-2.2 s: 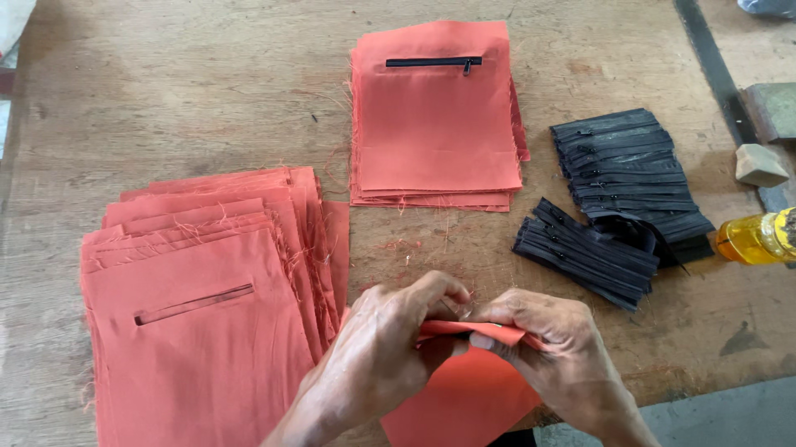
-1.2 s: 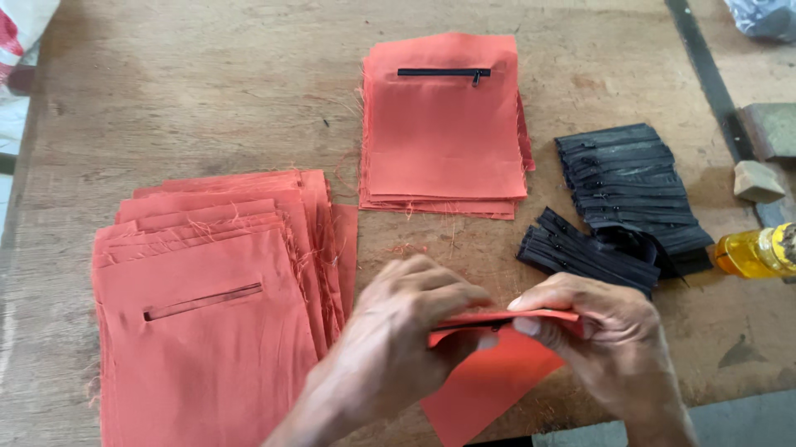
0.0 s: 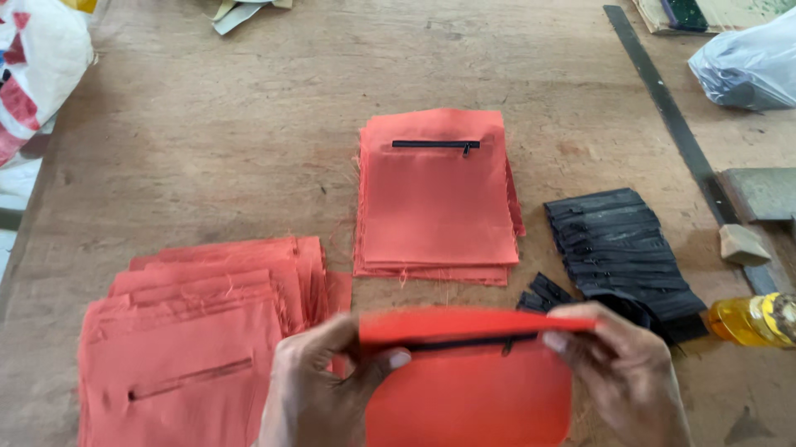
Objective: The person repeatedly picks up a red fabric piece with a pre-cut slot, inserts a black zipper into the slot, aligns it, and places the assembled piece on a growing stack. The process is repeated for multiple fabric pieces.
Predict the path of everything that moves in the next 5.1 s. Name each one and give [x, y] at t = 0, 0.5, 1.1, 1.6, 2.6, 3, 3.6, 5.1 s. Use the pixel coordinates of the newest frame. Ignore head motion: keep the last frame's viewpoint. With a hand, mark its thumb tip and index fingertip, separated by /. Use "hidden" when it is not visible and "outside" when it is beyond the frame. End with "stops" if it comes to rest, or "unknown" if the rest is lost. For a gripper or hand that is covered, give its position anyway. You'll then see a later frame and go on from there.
red fabric piece with black zipper: [470, 382] [447, 190] [436, 189] stops
black zipper: hidden hidden hidden [575, 335] [657, 351] [500, 378] [441, 395] [443, 429]
left hand: [399, 354]/[377, 334] [429, 298]/[415, 241] [430, 303]/[411, 257] [532, 359]/[549, 303] [552, 351]/[576, 324] [508, 374]/[500, 386] [480, 432]/[457, 397] outside/[459, 425]
right hand: [551, 339]/[547, 321] [504, 153]/[500, 137] [564, 240]/[560, 215] [564, 351]/[574, 327] [714, 371]/[750, 362] [576, 390]/[579, 343] [487, 414]/[483, 397] [507, 439]/[507, 404]

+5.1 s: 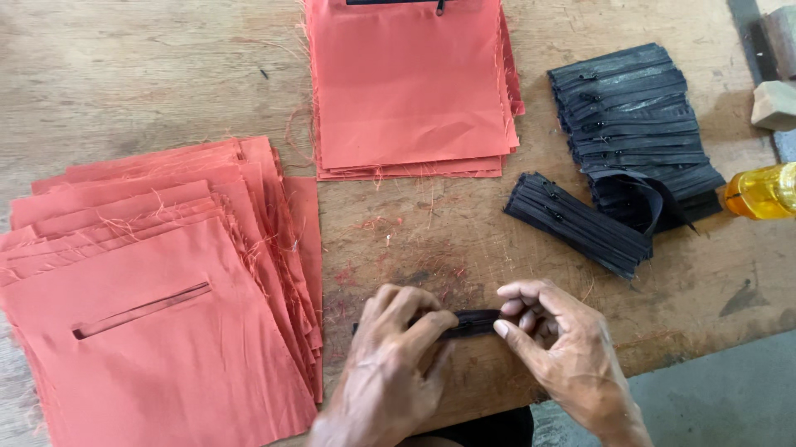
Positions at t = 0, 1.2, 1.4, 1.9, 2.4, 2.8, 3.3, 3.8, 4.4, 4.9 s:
red slotted fabric piece: [159, 350] [115, 380] [149, 348] [355, 206] [334, 251] [458, 391] [452, 430] [443, 410] [432, 401] [430, 397]
left hand: [446, 347]/[450, 322] [193, 308]/[189, 310] [242, 336]/[220, 322] [183, 256]/[160, 228] [115, 287]/[99, 258] [317, 407]/[307, 389] [352, 418]/[353, 416] [368, 415]/[326, 346] [326, 380]/[338, 372] [332, 374]/[334, 372]
right hand: [501, 329]/[501, 296] [260, 319]/[243, 285] [295, 293]/[275, 273] [452, 224]/[437, 158] [433, 265]/[418, 208] [577, 347]/[569, 325] [571, 412]/[555, 386] [528, 396]/[524, 368] [518, 355]/[522, 329] [520, 354]/[520, 334]

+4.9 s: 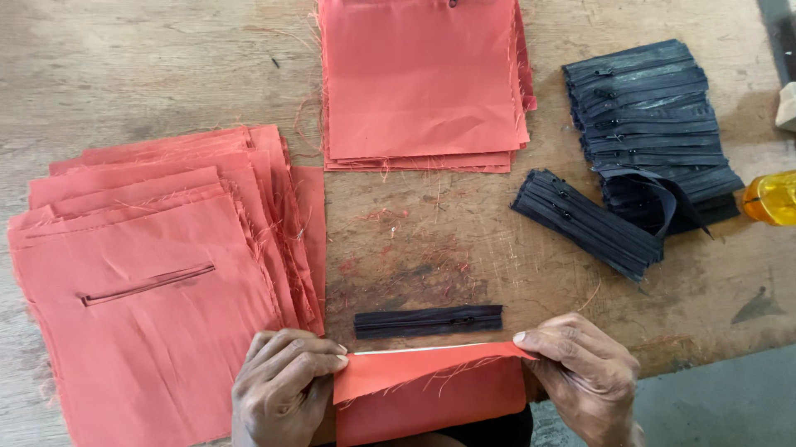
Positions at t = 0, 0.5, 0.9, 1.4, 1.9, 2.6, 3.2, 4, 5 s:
red slotted fabric piece: [429, 391] [432, 388] [429, 384] [431, 390] [429, 386] [427, 381] [429, 372] [432, 360] [423, 357]
left hand: [333, 364]/[335, 362] [337, 362]/[337, 355] [346, 363]/[346, 348] [341, 364]/[341, 352] [323, 362]/[334, 351] [329, 345]/[331, 334] [338, 347]/[335, 334] [363, 333]/[332, 295] [366, 324]/[339, 291]
right hand: [522, 353]/[523, 332] [522, 346]/[525, 331] [517, 342]/[526, 329] [515, 347]/[526, 331] [513, 347]/[523, 328] [518, 328]/[527, 307] [513, 323]/[526, 309] [511, 326]/[533, 282] [440, 333]/[431, 315]

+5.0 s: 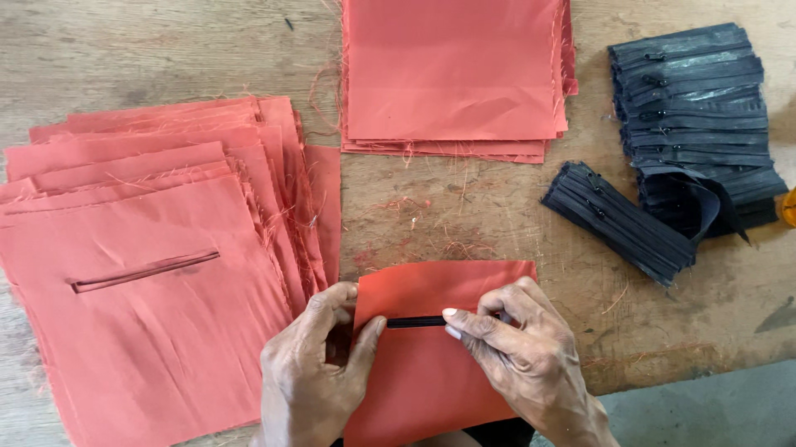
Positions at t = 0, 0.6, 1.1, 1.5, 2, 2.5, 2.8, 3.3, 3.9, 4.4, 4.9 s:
red slotted fabric piece: [438, 356] [436, 360] [450, 356] [451, 356] [444, 353] [434, 356] [427, 358] [427, 357] [440, 352] [456, 362] [465, 363]
black zipper: [435, 322] [434, 322] [443, 320] [447, 320] [445, 321] [441, 329] [430, 331] [428, 328] [450, 322] [465, 327] [483, 317]
left hand: [378, 318]/[350, 283] [379, 320]/[371, 294] [441, 348]/[464, 311] [432, 344]/[455, 312] [356, 328]/[350, 319] [454, 349]/[472, 322] [378, 336]/[374, 330] [399, 336]/[396, 295] [436, 289]/[435, 273] [435, 301]/[437, 290] [462, 324]/[481, 302]
right hand: [455, 331]/[448, 313] [456, 334]/[449, 315] [483, 332]/[474, 309] [492, 334]/[486, 311] [514, 330]/[513, 307] [494, 343]/[487, 319] [498, 338]/[493, 320] [497, 339]/[498, 315] [518, 327]/[543, 266] [521, 348]/[519, 284] [504, 307]/[506, 288]

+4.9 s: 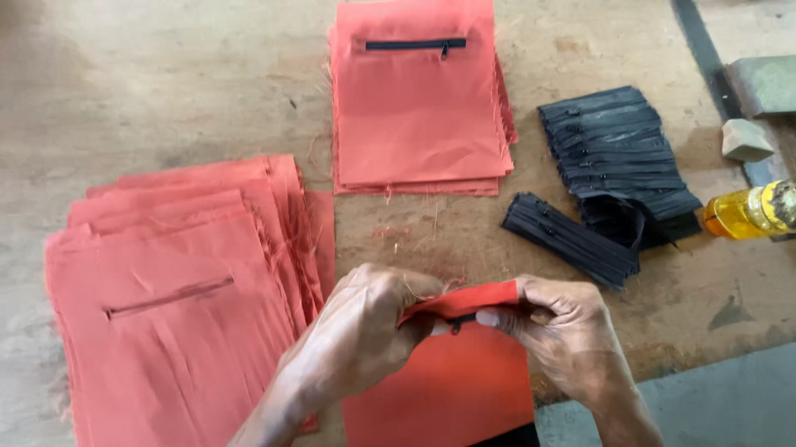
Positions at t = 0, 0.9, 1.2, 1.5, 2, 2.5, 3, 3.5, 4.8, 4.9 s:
red slotted fabric piece: [448, 366] [467, 338] [456, 325] [439, 243] [427, 110] [413, 97] [421, 104] stops
black zipper: [458, 320] [465, 291] [458, 281] [445, 204] [427, 64] [417, 53] [419, 64] stops
black zipper: hidden hidden hidden hidden hidden hidden hidden [557, 228] [678, 326] [695, 340]
left hand: [438, 324]/[453, 304] [400, 306]/[385, 300] [389, 291]/[369, 282] [355, 229]/[319, 181] [369, 246]/[348, 208] [377, 256]/[365, 222] [439, 277]/[433, 211] [540, 297]/[546, 235] [541, 301]/[535, 241] [540, 283]/[545, 235]
right hand: [480, 319]/[480, 302] [537, 292]/[533, 278] [535, 283]/[533, 269] [523, 212]/[516, 180] [490, 58]/[481, 42] [421, 127]/[415, 93] [568, 232]/[568, 199] [559, 232]/[567, 221] [742, 315]/[764, 291] [701, 322]/[723, 301]

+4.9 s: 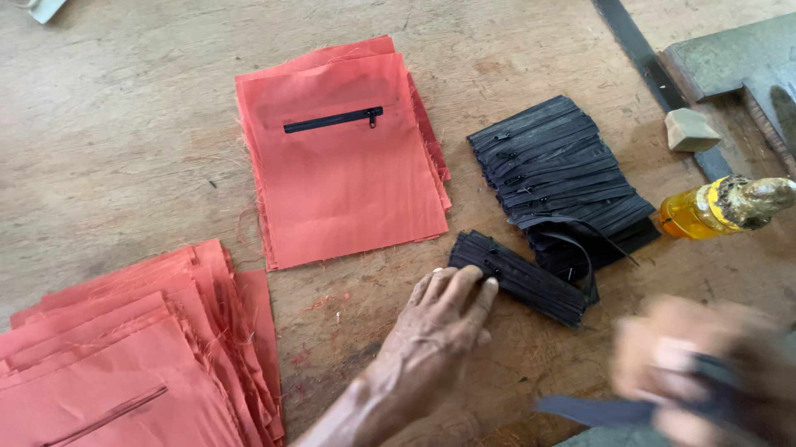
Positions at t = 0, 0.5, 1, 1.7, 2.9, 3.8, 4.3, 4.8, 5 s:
black zipper: [634, 407] [441, 354] [412, 372] [373, 383] [394, 384] [388, 393] [374, 396] [386, 390] [386, 390]
red slotted fabric piece: [112, 402] [112, 402] [112, 402] [112, 402] [112, 402] [112, 402] [112, 402] outside outside
left hand: [494, 328]/[493, 274] [416, 387]/[403, 353] [417, 404]/[392, 372] [381, 427]/[361, 398] [402, 403]/[413, 375] [360, 405]/[355, 386] [306, 421]/[305, 398] [196, 414]/[184, 410] [180, 417]/[178, 413]
right hand: [639, 384]/[657, 359] [510, 333]/[501, 315] [446, 383]/[445, 368] [426, 397]/[432, 390] [453, 373]/[466, 352] [465, 368]/[474, 346] [453, 377]/[463, 348] [311, 429]/[288, 394] [266, 428]/[241, 383]

